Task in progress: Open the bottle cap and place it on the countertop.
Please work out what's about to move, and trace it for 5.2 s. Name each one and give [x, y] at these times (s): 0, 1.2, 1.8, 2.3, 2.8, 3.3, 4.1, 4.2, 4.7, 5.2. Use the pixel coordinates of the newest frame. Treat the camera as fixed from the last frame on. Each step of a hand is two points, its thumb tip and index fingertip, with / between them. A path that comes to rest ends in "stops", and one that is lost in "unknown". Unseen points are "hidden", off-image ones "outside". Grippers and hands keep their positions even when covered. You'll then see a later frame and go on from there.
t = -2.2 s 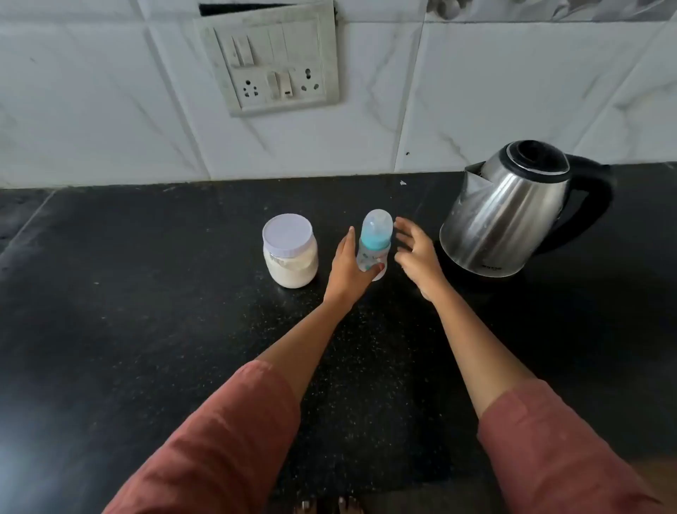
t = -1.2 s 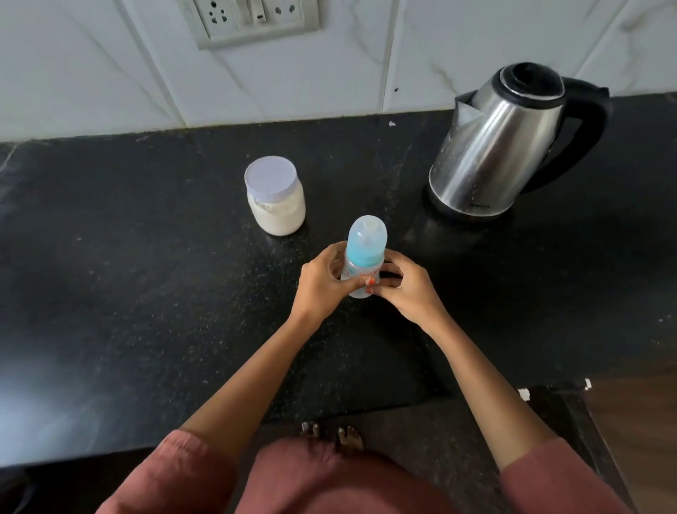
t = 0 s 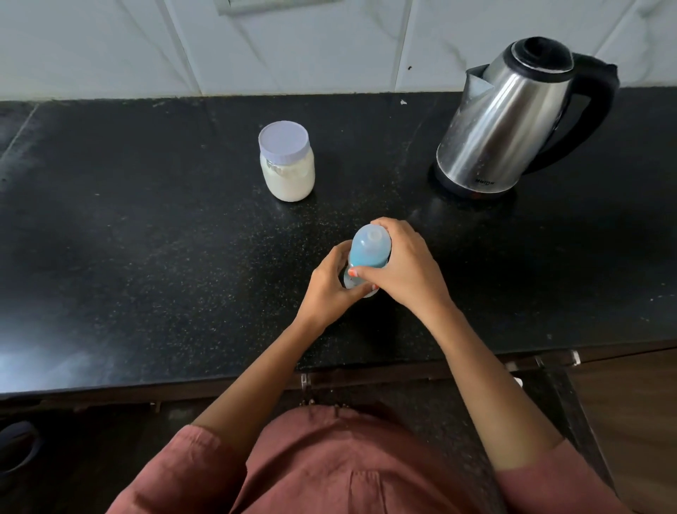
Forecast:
clear plastic baby bottle: [359, 281] [362, 279] [360, 279] [360, 278] [362, 279] [363, 278] [366, 268] stops
blue and clear bottle cap: [370, 247] [371, 249] [364, 258] [364, 251] [367, 250] [369, 250] [420, 216] [446, 220] [474, 274] [469, 267]
left hand: [375, 283]/[358, 243] [378, 287]/[369, 250] [379, 288]/[367, 257] [380, 287]/[368, 251] [381, 287]/[367, 250] [380, 287]/[366, 251] [380, 290]/[366, 247] [381, 289]/[366, 247] [378, 288]/[365, 246] [380, 294]/[354, 243]
right hand: [352, 270]/[372, 217] [351, 267]/[359, 206] [370, 277]/[346, 250] [353, 263]/[357, 229] [358, 256]/[354, 226] [369, 262]/[348, 234] [414, 230]/[407, 186] [438, 233]/[437, 192] [465, 281]/[471, 249] [444, 269]/[462, 229]

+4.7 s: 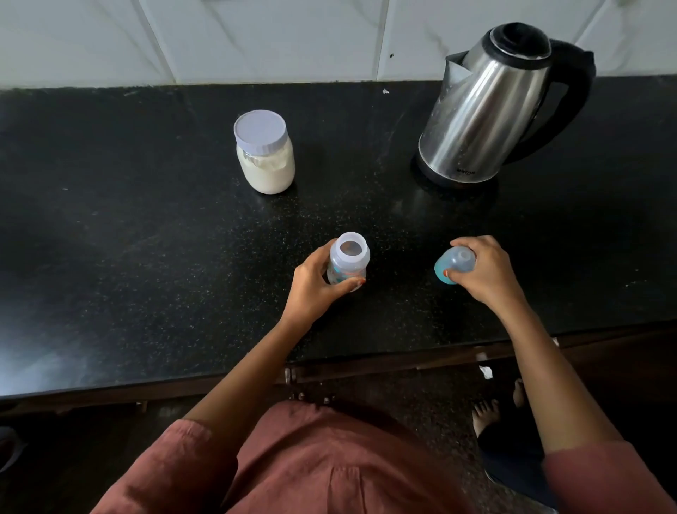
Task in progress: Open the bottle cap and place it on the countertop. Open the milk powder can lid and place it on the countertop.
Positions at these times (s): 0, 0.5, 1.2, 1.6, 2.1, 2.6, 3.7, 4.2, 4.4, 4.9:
clear jar of milk powder: [267, 166] [267, 166] [267, 166] [265, 165] [244, 187] [231, 264] [211, 276] [213, 277] [214, 277] [225, 277]
round lavender jar lid: [259, 129] [259, 129] [259, 129] [259, 128] [234, 143] [219, 225] [197, 238] [194, 243] [196, 245] [200, 240]
left hand: [360, 280]/[346, 238] [361, 286]/[335, 236] [271, 200]/[239, 165] [270, 186]/[246, 144] [254, 214]/[230, 164] [237, 289]/[215, 229] [251, 276]/[217, 227] [250, 279]/[224, 237] [252, 282]/[221, 238] [255, 285]/[219, 230]
right hand: [447, 271]/[452, 239] [425, 260]/[443, 219] [298, 185]/[304, 135] [279, 179]/[286, 130] [260, 200]/[261, 148] [243, 277]/[251, 211] [190, 265]/[213, 206] [202, 266]/[182, 224] [222, 270]/[179, 243] [188, 250]/[219, 208]

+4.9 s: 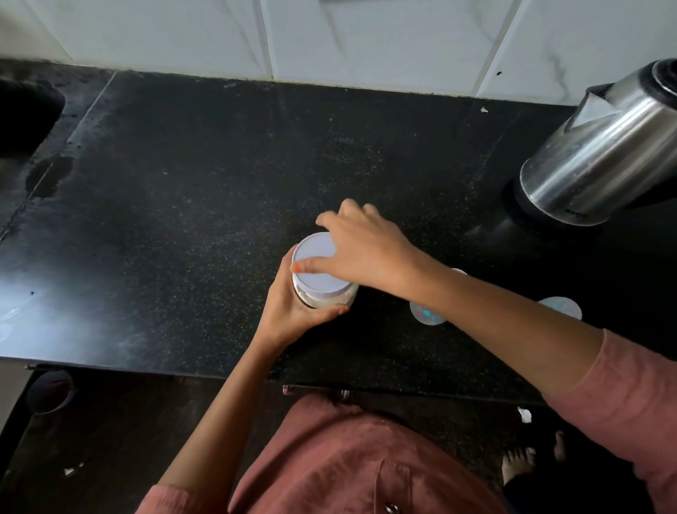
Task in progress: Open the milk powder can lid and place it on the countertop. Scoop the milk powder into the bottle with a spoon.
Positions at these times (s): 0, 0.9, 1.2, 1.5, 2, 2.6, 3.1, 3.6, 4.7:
clear jar of milk powder: [324, 296] [314, 297] [321, 300] [322, 295] [326, 275] [325, 274] [326, 275] [317, 281] [324, 276]
round lavender jar lid: [320, 263] [315, 269] [316, 266] [317, 263] [357, 213] [350, 220] stops
small mint green measuring spoon: hidden hidden hidden hidden [324, 270] [324, 270] [324, 270] [317, 266] [338, 262]
right hand: [294, 264]/[321, 221] [320, 291]/[283, 249] [293, 295]/[300, 224] [324, 287]/[290, 231] [342, 230]/[338, 189] [340, 241]/[340, 197] [331, 223]/[329, 225] [310, 270]/[322, 249] [336, 250]/[330, 240]

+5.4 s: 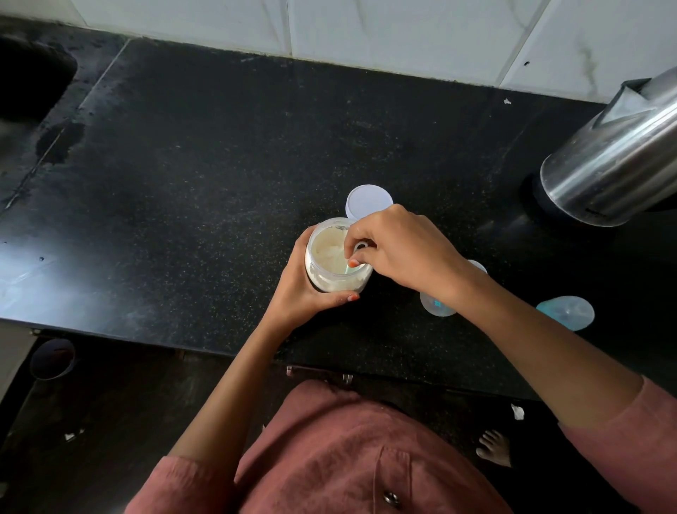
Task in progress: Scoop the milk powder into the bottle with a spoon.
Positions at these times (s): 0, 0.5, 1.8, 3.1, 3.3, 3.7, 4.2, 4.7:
small mint green measuring spoon: [354, 254] [349, 259] [345, 252] [339, 263] [336, 266] [337, 265] [345, 259] [349, 261]
right hand: [347, 252]/[340, 252] [343, 251]/[338, 251] [343, 235]/[344, 233] [333, 253]/[332, 249] [330, 255]/[328, 250] [331, 255]/[332, 251] [352, 246]/[354, 243] [358, 248]/[359, 247]

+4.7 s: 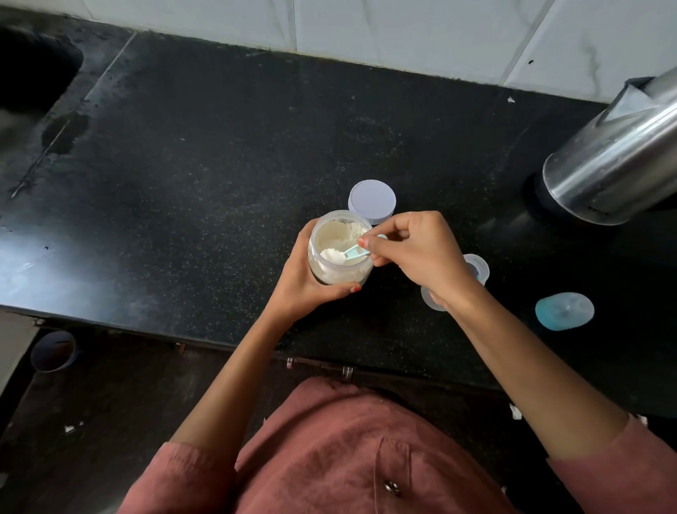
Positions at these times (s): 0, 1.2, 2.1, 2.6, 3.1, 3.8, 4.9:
clear plastic baby bottle: [462, 280] [462, 280] [462, 280] [462, 280] [459, 277] [455, 271] [444, 279]
small mint green measuring spoon: [351, 252] [362, 242] [436, 237] [517, 250] [512, 257] [499, 257] [482, 261]
left hand: [361, 285]/[335, 219] [361, 291]/[319, 223] [365, 279]/[338, 235] [466, 310]/[442, 248] [474, 301]/[452, 255] [468, 295]/[456, 246] [463, 302]/[442, 250]
right hand: [360, 239]/[361, 238] [382, 238]/[383, 236] [465, 231]/[463, 231] [547, 247]/[550, 250] [539, 258]/[540, 255] [522, 251]/[526, 248] [491, 249]/[488, 242]

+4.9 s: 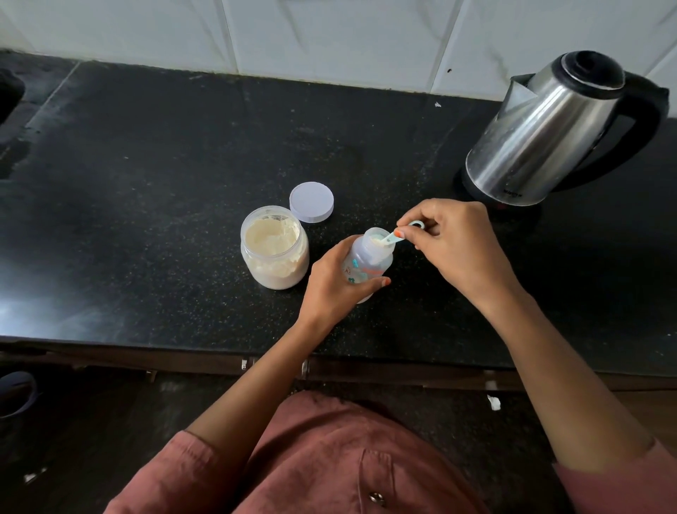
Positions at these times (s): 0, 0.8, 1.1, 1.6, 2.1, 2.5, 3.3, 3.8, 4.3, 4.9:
small mint green measuring spoon: [392, 237] [385, 232] [386, 230] [391, 227] [388, 225] [388, 224] [389, 223] [389, 222] [391, 223] [390, 228]
left hand: [389, 281]/[368, 235] [390, 274]/[368, 231] [390, 273]/[367, 229] [393, 271]/[371, 227] [390, 266]/[368, 224] stops
right hand: [397, 226]/[396, 220] [402, 231]/[403, 227] [404, 232]/[404, 227] [413, 223]/[413, 220] [410, 231]/[412, 228] [412, 226]/[415, 223] [411, 231]/[414, 227] [412, 235]/[413, 234] [411, 239]/[414, 236] [411, 244]/[414, 243]

